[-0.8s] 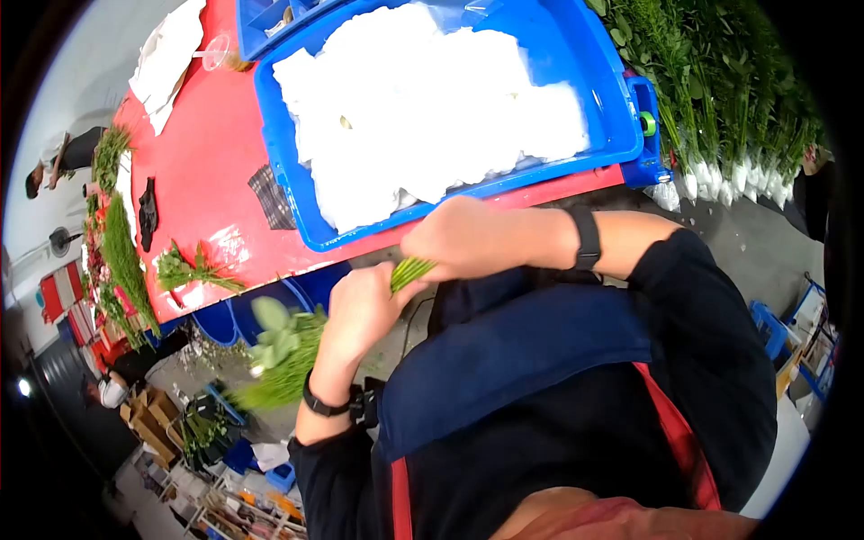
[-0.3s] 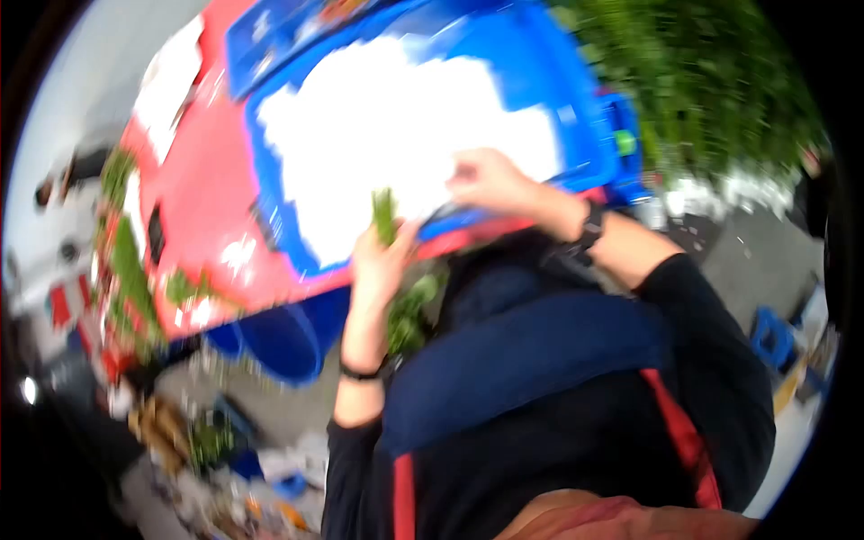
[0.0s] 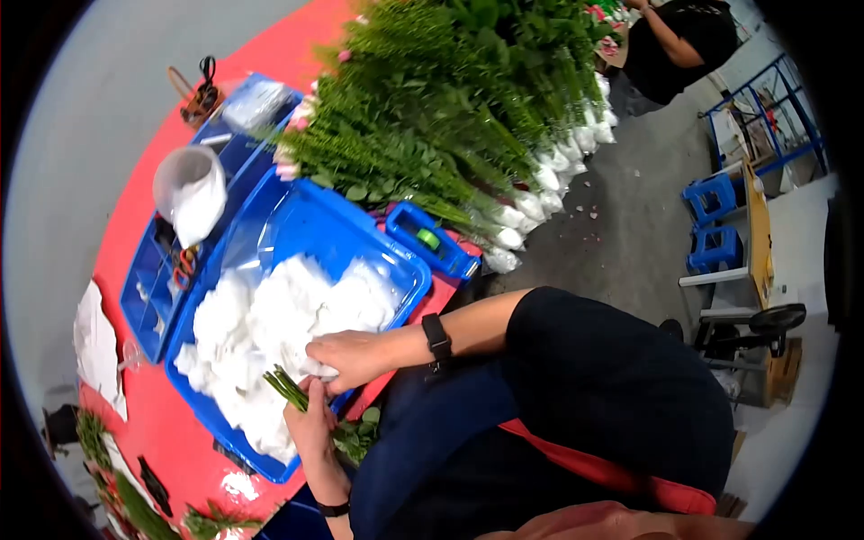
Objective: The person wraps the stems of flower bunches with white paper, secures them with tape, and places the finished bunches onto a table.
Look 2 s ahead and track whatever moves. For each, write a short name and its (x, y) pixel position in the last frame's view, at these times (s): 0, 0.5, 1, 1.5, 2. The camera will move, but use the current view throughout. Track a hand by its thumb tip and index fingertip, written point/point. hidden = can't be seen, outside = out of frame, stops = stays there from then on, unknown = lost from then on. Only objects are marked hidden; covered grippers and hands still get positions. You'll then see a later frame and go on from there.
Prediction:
green flower bunch: (347, 431) (359, 439) (351, 446) (356, 455) (327, 488)
white paper wad: (320, 366) (299, 358) (314, 355) (304, 365) (284, 421)
left hand: (315, 381)/(318, 379) (337, 371)/(341, 388) (323, 378)/(344, 386) (309, 386)/(330, 382) (260, 424)/(277, 423)
right hand: (327, 384)/(320, 361) (318, 372)/(305, 360) (316, 376)/(301, 356) (302, 391)/(291, 383) (252, 414)/(264, 411)

